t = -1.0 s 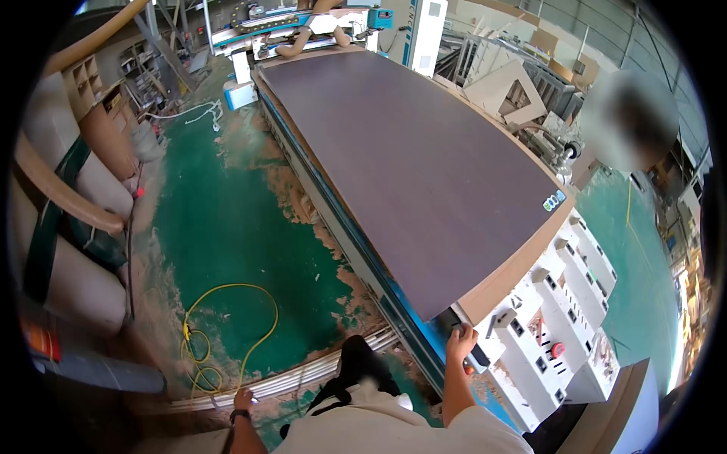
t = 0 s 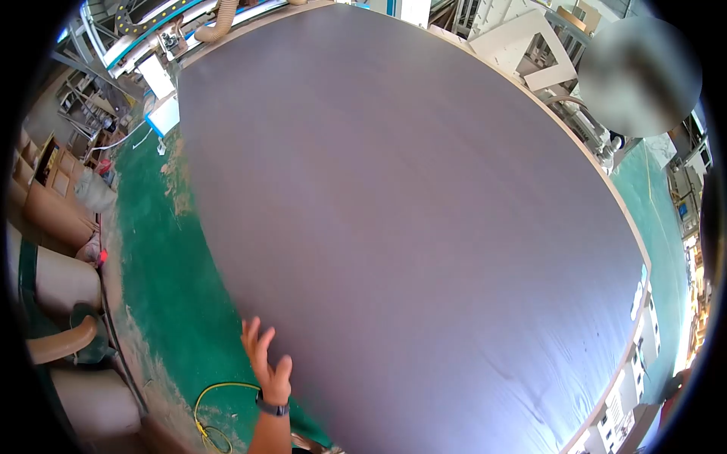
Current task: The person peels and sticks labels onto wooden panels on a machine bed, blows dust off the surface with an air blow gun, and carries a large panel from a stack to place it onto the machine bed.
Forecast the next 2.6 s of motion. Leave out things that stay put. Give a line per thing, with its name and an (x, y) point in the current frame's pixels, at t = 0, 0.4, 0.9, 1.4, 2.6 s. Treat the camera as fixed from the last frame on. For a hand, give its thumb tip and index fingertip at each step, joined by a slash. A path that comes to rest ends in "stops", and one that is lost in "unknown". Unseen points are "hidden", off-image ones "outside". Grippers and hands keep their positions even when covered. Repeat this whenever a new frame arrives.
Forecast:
large dark grey-brown panel: (392, 199) (391, 163) (338, 137) (304, 122) (521, 336)
left hand: (290, 355)/(278, 335) (300, 303)/(296, 287) unknown
right hand: (491, 371)/(503, 369) (476, 319)/(491, 317) (459, 291)/(476, 291) (451, 283)/(471, 282) outside

